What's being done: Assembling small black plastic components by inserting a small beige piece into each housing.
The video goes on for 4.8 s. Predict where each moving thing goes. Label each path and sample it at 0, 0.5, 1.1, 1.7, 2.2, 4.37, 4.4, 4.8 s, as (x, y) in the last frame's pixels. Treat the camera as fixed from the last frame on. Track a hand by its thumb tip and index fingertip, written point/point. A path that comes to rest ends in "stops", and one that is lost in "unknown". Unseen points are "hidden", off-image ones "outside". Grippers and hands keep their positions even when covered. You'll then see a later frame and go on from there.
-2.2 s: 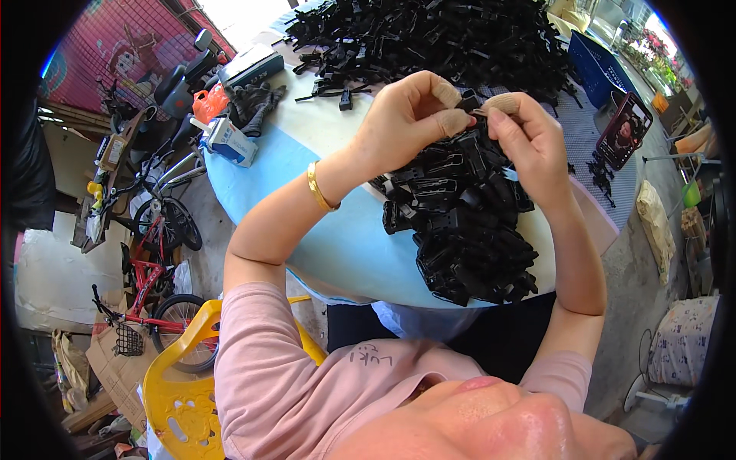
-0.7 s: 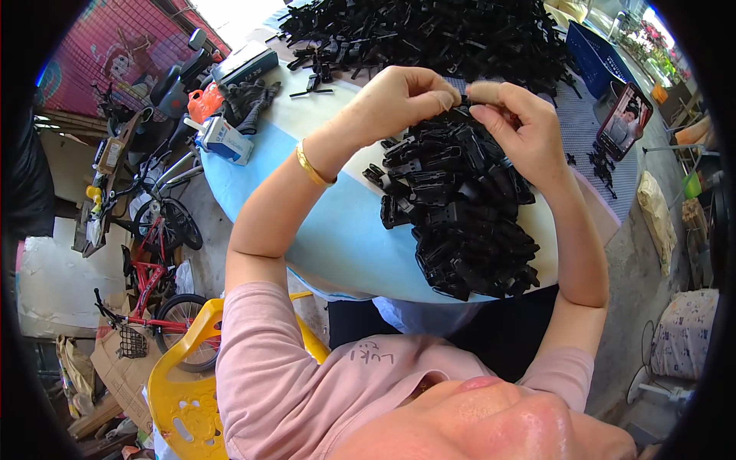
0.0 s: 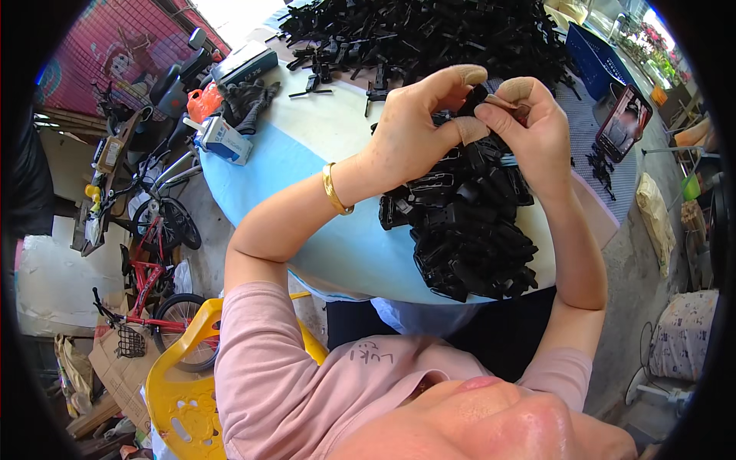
small hand tool with light blue handle: (506, 106) (493, 130) (503, 110) (494, 129) (489, 137) (491, 132) (493, 129) (524, 107)
black plastic housing: (473, 101) (467, 99) (443, 73) (462, 99) (457, 106) hidden hidden hidden
black plastic housing: hidden hidden hidden hidden hidden (459, 97) (462, 93) (493, 111)
left hand: (481, 132)/(470, 74) (466, 114)/(463, 86) (438, 67)/(453, 46) (469, 126)/(474, 86) (461, 120)/(461, 90) (463, 117)/(465, 69) (466, 117)/(464, 64) (462, 155)/(479, 64)
right hand: (483, 103)/(487, 93) (485, 106)/(479, 109) (487, 107)/(489, 93) (483, 105)/(476, 103) (479, 108)/(467, 107) (481, 101)/(472, 101) (483, 100)/(475, 99) (498, 111)/(495, 86)

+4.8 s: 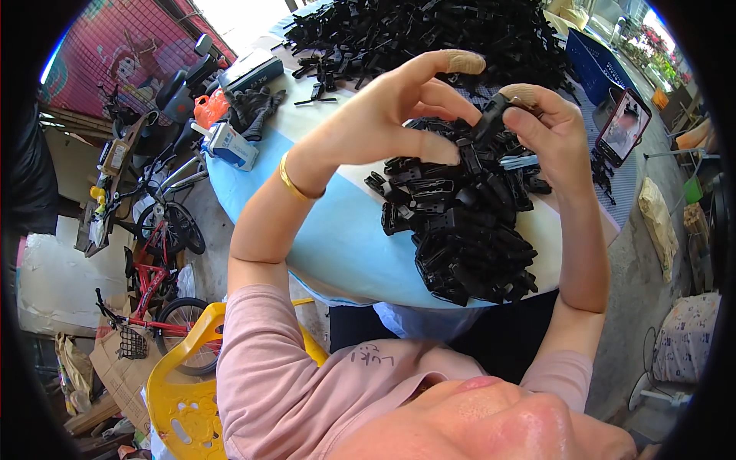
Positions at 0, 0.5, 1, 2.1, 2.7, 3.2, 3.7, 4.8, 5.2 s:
small hand tool with light blue handle: (521, 113) (501, 110) (489, 133) (499, 104) (496, 114) (486, 133) stops
black plastic housing: (490, 117) (468, 108) (458, 110) hidden hidden hidden hidden hidden hidden
black plastic housing: hidden hidden hidden (429, 82) (466, 113) (463, 101) (457, 108) (459, 100) (457, 111)
left hand: (460, 160)/(477, 72) (463, 130)/(459, 119) (466, 124)/(466, 102) (429, 86)/(429, 73) (470, 140)/(476, 78) (466, 117)/(456, 90) (465, 117)/(460, 95) (467, 121)/(471, 89) (464, 121)/(464, 98)
right hand: (496, 118)/(493, 94) (488, 113)/(482, 104) (480, 117)/(478, 123) (482, 111)/(484, 94) (473, 121)/(484, 106) (482, 107)/(473, 108) (479, 112)/(468, 112) stops

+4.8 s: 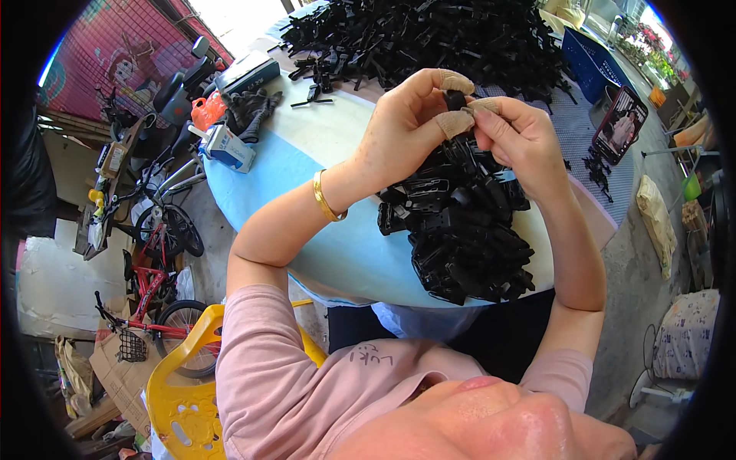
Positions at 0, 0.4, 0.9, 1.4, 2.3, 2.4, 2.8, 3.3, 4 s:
small hand tool with light blue handle: (485, 136) (482, 135) (485, 137) (502, 100) (508, 96) (504, 96) (498, 100) (508, 103) (495, 123)
black plastic housing: (454, 100) (453, 111) (453, 106) (435, 94) hidden hidden hidden hidden hidden
black plastic housing: hidden hidden hidden hidden hidden (413, 93) (429, 57) (476, 79) (473, 92)
left hand: (462, 120)/(466, 88) (460, 121)/(459, 98) (462, 121)/(463, 99) (441, 113)/(455, 77) (450, 103)/(465, 88) (414, 92)/(432, 86) (429, 72)/(429, 54) (477, 99)/(475, 68) (477, 107)/(473, 84)
right hand: (476, 113)/(462, 110) (472, 114)/(460, 115) (477, 112)/(465, 110) (496, 91)/(490, 83) (499, 89)/(497, 82) (497, 91)/(494, 83) (488, 96)/(488, 86) (489, 101)/(490, 91) (487, 98)/(481, 103)

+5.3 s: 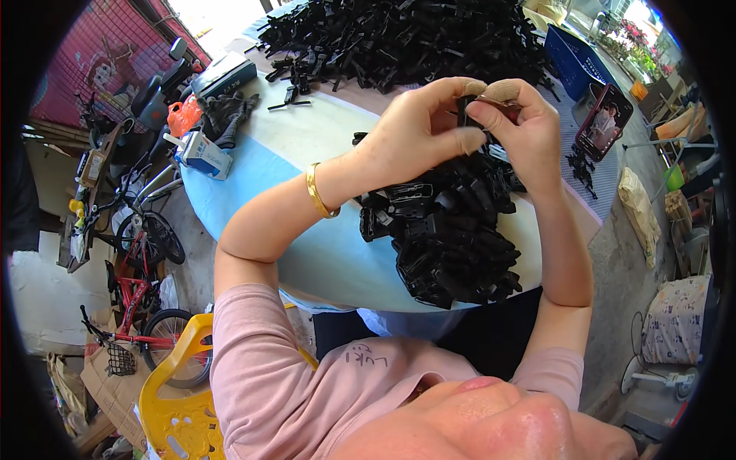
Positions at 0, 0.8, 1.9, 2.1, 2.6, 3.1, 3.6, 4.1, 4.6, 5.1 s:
small hand tool with light blue handle: (497, 103) (480, 125) (485, 119) (493, 110) (489, 122) (486, 124) (487, 123) (502, 94) (504, 101) (490, 120)
black plastic housing: (465, 112) (452, 101) hidden hidden hidden hidden hidden hidden hidden hidden
black plastic housing: hidden hidden (444, 90) (457, 77) (468, 85) (463, 86) (462, 87) (437, 58) (472, 96) (461, 83)
left hand: (471, 127)/(481, 91) (463, 110)/(464, 79) (443, 103)/(443, 87) (465, 90)/(459, 64) (473, 112)/(451, 60) (468, 103)/(464, 76) (470, 102)/(465, 77) (431, 48)/(450, 30) (475, 116)/(486, 81) (469, 104)/(473, 73)
right hand: (473, 106)/(480, 92) (478, 98)/(464, 101) (465, 115)/(466, 97) (469, 106)/(474, 98) (484, 89)/(479, 92) (478, 93)/(469, 95) (481, 98)/(468, 97) (480, 102)/(483, 84) (477, 105)/(483, 89) (486, 97)/(471, 93)

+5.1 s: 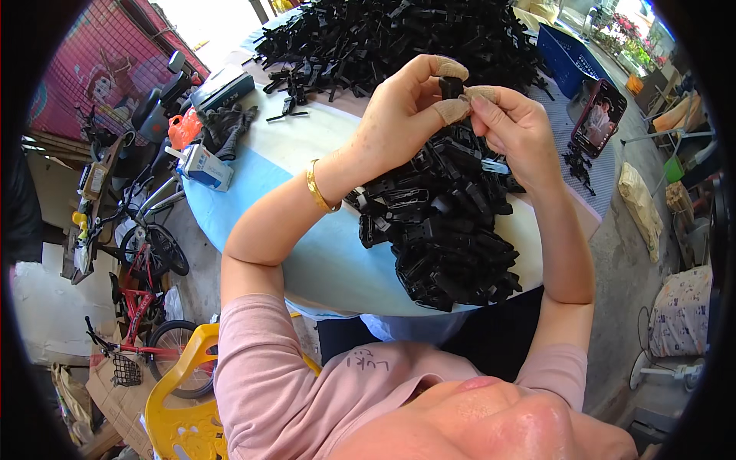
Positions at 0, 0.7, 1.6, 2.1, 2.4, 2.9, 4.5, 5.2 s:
small hand tool with light blue handle: (481, 122) (498, 121) (478, 92) (485, 113) (474, 109) (477, 119) (488, 118) (477, 128)
black plastic housing: hidden hidden (409, 64) (450, 92) (440, 74) (447, 85) (456, 127) (451, 96)
left hand: (459, 108)/(461, 77) (447, 126)/(465, 81) (410, 72)/(404, 59) (438, 85)/(448, 76) (449, 92)/(445, 60) (459, 109)/(455, 74) (447, 145)/(454, 114) (458, 110)/(455, 89)
right hand: (475, 99)/(462, 97) (494, 87)/(475, 83) (466, 96)/(469, 79) (464, 107)/(469, 101) (462, 106)/(460, 94) (470, 98)/(457, 91) (467, 124)/(459, 103) (467, 104)/(459, 106)

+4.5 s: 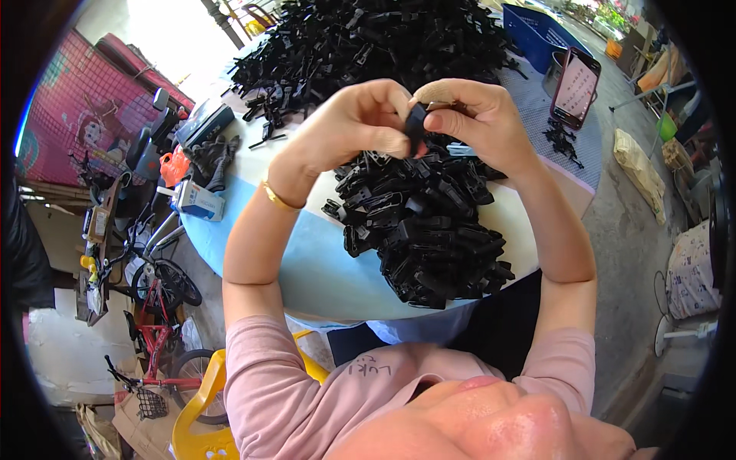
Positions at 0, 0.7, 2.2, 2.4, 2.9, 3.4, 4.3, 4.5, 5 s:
small hand tool with light blue handle: (446, 112) (441, 123) (426, 101) (436, 102) (423, 104) (424, 104) (426, 108) stops
black plastic housing: (415, 127) (409, 97) hidden hidden hidden hidden hidden hidden hidden
left hand: (407, 147)/(411, 115) (416, 109)/(411, 90) outside (147, 450)/outside outside outside outside outside outside
right hand: (425, 121)/(415, 103) (426, 101)/(420, 105) (421, 98)/(421, 96) (433, 100)/(433, 98) (419, 103)/(421, 101) (418, 103)/(421, 101) (417, 107)/(422, 103) (418, 107)/(421, 105) (414, 112)/(416, 107)

